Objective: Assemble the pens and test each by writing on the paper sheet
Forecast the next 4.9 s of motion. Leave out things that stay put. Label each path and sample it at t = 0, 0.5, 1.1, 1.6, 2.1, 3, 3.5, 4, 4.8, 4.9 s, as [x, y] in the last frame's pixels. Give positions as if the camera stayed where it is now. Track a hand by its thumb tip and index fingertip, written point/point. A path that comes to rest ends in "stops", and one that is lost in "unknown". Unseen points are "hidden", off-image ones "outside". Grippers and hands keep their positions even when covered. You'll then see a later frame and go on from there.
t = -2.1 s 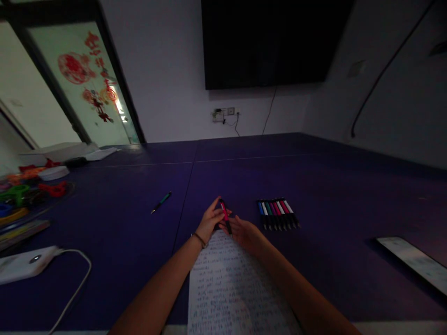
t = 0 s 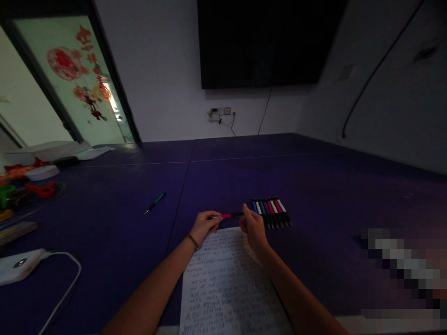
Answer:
pink pen barrel: [222, 217] [216, 213] [211, 211] [212, 211] [213, 212] [211, 211] [211, 212] [210, 211] [199, 206] [202, 206]
black pen front section with metal tip: [240, 214] [234, 216] [228, 215] [228, 216] [231, 220] [229, 219] [222, 221] [222, 221] hidden hidden
black rubber pen grip: [236, 215] [230, 216] [224, 214] [225, 214] [226, 217] [224, 217] [220, 219] [220, 219] hidden hidden
left hand: [224, 218]/[223, 218] [215, 210]/[211, 215] [210, 207]/[208, 211] [211, 207]/[209, 212] [211, 207]/[210, 212] [210, 206]/[209, 212] [209, 205]/[209, 213] [205, 203]/[209, 211] [202, 204]/[199, 207] [204, 206]/[202, 208]
right hand: [242, 206]/[244, 221] [237, 207]/[234, 221] [230, 215]/[232, 216] [230, 213]/[230, 216] [231, 211]/[228, 226] [224, 219]/[227, 220] [221, 224]/[221, 223] [222, 224]/[217, 224] [226, 218]/[230, 224] [226, 221]/[226, 223]

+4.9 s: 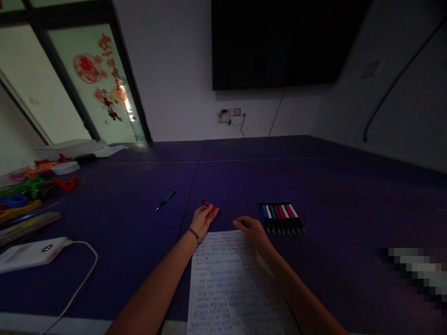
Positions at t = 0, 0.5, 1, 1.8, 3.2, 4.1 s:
pink pen barrel: [210, 207] [202, 204] [207, 202] [219, 202] [223, 203] [229, 215]
black pen front section with metal tip: hidden hidden [249, 222] [235, 219] [239, 220] [240, 213]
black rubber pen grip: hidden hidden [249, 222] [237, 216] [239, 219] [241, 213]
thin pen ink refill: [235, 222] [235, 219] [234, 214] [229, 211] [228, 215] [228, 215]
left hand: [213, 206]/[210, 209] [206, 203]/[203, 207] [213, 203]/[210, 205] [225, 207]/[221, 207] [227, 209]/[225, 210] [220, 209]/[220, 210]
right hand: [234, 222]/[235, 225] [240, 220]/[240, 222] [242, 221]/[241, 221] [233, 215]/[233, 216] [236, 224]/[233, 224] [236, 213]/[236, 214]

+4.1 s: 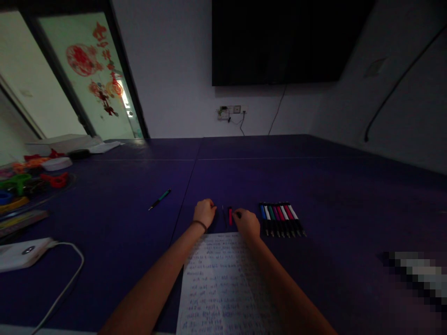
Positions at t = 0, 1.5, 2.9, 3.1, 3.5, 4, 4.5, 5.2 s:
black pen front section with metal tip: [238, 214] [229, 206] [230, 210] [229, 208] [224, 207] [222, 206] [220, 206] [238, 208]
black rubber pen grip: [239, 214] [232, 207] [234, 210] [234, 208] [229, 208] [228, 207] [226, 209] [239, 209]
left hand: [217, 209]/[217, 210] [227, 208]/[227, 207] [227, 211]/[226, 217] [227, 206]/[225, 217] [220, 201]/[216, 214] [218, 200]/[214, 213] [216, 201]/[212, 209] [218, 205]/[219, 209]
right hand: [234, 214]/[233, 214] [234, 202]/[234, 212] [239, 199]/[243, 216] [238, 200]/[241, 215] [233, 201]/[231, 217] [231, 204]/[234, 211] [228, 210]/[233, 212] [237, 211]/[237, 214]

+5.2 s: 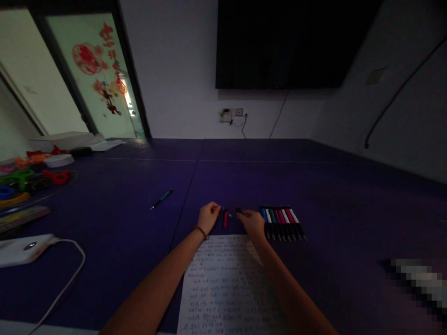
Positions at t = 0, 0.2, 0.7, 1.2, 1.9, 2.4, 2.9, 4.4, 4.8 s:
black pen front section with metal tip: [239, 210] [235, 212] [230, 217] stops
left hand: [220, 206]/[220, 211] [220, 211]/[219, 216] [223, 212]/[221, 218] [223, 213]/[222, 220] [223, 213]/[221, 220] [223, 213]/[222, 219] [223, 213]/[222, 219] [205, 219]/[206, 212] [208, 221]/[211, 217]
right hand: [238, 213]/[238, 216] [236, 216]/[235, 218] [236, 213]/[234, 216] [236, 214]/[234, 221] [241, 220]/[231, 203] [242, 218]/[237, 216] [239, 220]/[234, 218] [244, 220]/[238, 219] [237, 223]/[230, 218]

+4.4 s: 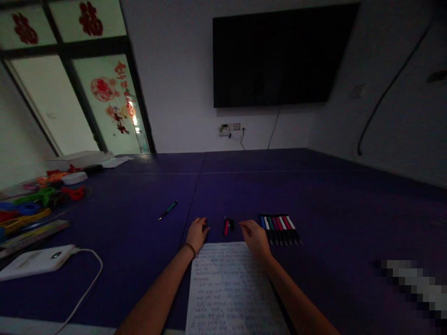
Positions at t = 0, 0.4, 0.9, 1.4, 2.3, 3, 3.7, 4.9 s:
thin pen ink refill: [224, 224] [224, 224] [224, 224] [224, 224] [222, 227] [227, 228] [227, 228] [231, 219]
left hand: [208, 228]/[209, 221] [211, 230]/[214, 226] [215, 232]/[220, 228] [216, 233]/[223, 230] [216, 236]/[219, 237] [215, 237]/[225, 238] [214, 232]/[217, 234] [217, 239]/[230, 235]
right hand: [244, 227]/[238, 226] [238, 230]/[232, 226] [234, 236]/[224, 229] [236, 233]/[226, 228] [231, 244]/[219, 244] [233, 232]/[229, 232] [233, 232]/[228, 232] [239, 227]/[237, 228]

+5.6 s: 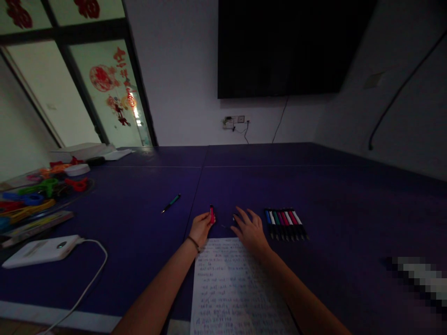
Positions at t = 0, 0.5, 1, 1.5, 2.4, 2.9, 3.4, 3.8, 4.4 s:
pink pen barrel: [212, 215] [214, 214] [217, 216] [222, 221] [216, 217] [210, 215] [211, 215] [212, 215] [219, 219]
black pen front section with metal tip: [233, 219] [230, 219] [225, 224] stops
thin pen ink refill: [226, 227] [226, 227] [229, 223] [231, 223] hidden hidden [220, 215] [220, 216] [233, 223]
left hand: [213, 215]/[215, 215] [215, 216]/[213, 217] [218, 218]/[216, 219] [224, 223]/[222, 222] [214, 220]/[214, 219] [206, 217]/[206, 214] [209, 217]/[208, 216] [211, 216]/[210, 215] [221, 221]/[219, 220]
right hand: [233, 226]/[232, 218] [232, 228]/[228, 227] [234, 225]/[230, 226] [233, 224]/[230, 225] [242, 232]/[242, 232] [241, 229]/[240, 232] [242, 223]/[238, 225] [242, 223]/[238, 225] [238, 226]/[236, 229]

